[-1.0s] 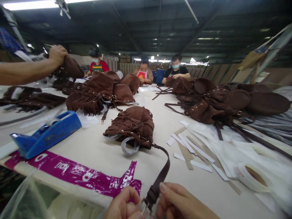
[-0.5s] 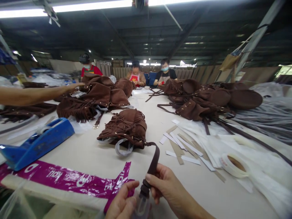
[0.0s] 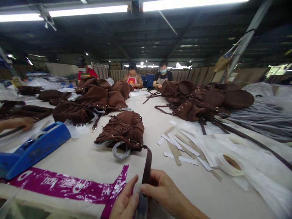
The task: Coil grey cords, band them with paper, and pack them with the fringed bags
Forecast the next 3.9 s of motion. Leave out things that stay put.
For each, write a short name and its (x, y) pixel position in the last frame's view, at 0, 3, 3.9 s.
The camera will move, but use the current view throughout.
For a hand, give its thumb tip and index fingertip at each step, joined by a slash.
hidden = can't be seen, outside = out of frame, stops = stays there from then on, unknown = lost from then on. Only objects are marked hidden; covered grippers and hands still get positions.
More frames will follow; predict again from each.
brown strap with translucent grey sleeve: (146, 179) (148, 163) (151, 154)
left hand: (138, 192)/(140, 177) (145, 153)/(142, 161) (150, 149)/(153, 156)
right hand: (142, 191)/(138, 188) (150, 152)/(152, 155) (145, 140)/(147, 142)

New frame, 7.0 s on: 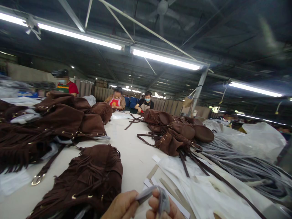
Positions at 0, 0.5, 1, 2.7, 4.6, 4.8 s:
brown strap with translucent grey sleeve: (154, 195) (140, 183) (136, 204) hidden (130, 199) (131, 199)
tan and white paper strip: hidden hidden hidden (158, 178) outside outside
left hand: (142, 201)/(137, 214) (135, 189)/(137, 206) (136, 201)/(135, 202) unknown

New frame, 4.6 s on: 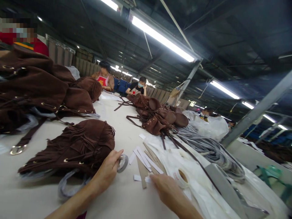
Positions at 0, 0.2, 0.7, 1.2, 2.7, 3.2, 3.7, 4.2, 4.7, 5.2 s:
brown strap with translucent grey sleeve: (122, 163) (123, 163) (125, 168) (133, 170) (138, 157) (137, 156) (138, 156) (138, 157) (141, 162) (140, 161)
tan and white paper strip: (154, 182) (155, 184) (162, 189) (136, 160) (157, 170) (161, 175) (152, 176) (151, 168) (147, 168) (144, 164)
left hand: (122, 159)/(127, 155) (122, 159)/(127, 154) (123, 164)/(130, 156) (124, 169)/(130, 149) (141, 156)/(139, 161) (142, 155)/(141, 159) (143, 155)/(142, 159) (142, 156)/(140, 160) (142, 164)/(141, 168) (139, 167)/(137, 169)
right hand: (156, 182)/(151, 183) (157, 186)/(148, 180) (159, 189)/(164, 195) (135, 170)/(134, 165) (155, 168)/(150, 182) (165, 167)/(154, 188) (152, 173)/(151, 180) (152, 167)/(150, 169) (142, 164)/(143, 165) (146, 162)/(145, 163)

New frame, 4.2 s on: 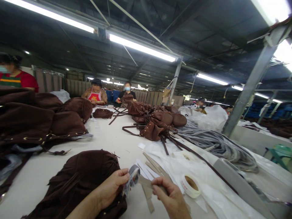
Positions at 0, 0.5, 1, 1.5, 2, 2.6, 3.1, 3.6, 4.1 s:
brown strap with translucent grey sleeve: (133, 177) (139, 181) (138, 180) (137, 182) (138, 186) (138, 185) (139, 190) (136, 195) (137, 201)
tan and white paper strip: (151, 186) (147, 186) (143, 183) (143, 187) (142, 189) (143, 190) (143, 192) (142, 195) (142, 192)
left hand: (136, 177)/(137, 179) (138, 185)/(139, 189) (138, 188)/(136, 191) (140, 185)/(139, 185) (138, 190)/(138, 191) (138, 190)/(139, 186) (137, 198)/(140, 193) (139, 202)/(137, 203) (138, 205)/(138, 205)
right hand: (152, 185)/(151, 187) (140, 183)/(143, 184) (143, 181)/(145, 180) (142, 182)/(141, 182) (140, 186)/(141, 190) (148, 196)/(146, 187) (146, 194)/(144, 199) (145, 189)/(139, 195) (142, 192)/(139, 184)

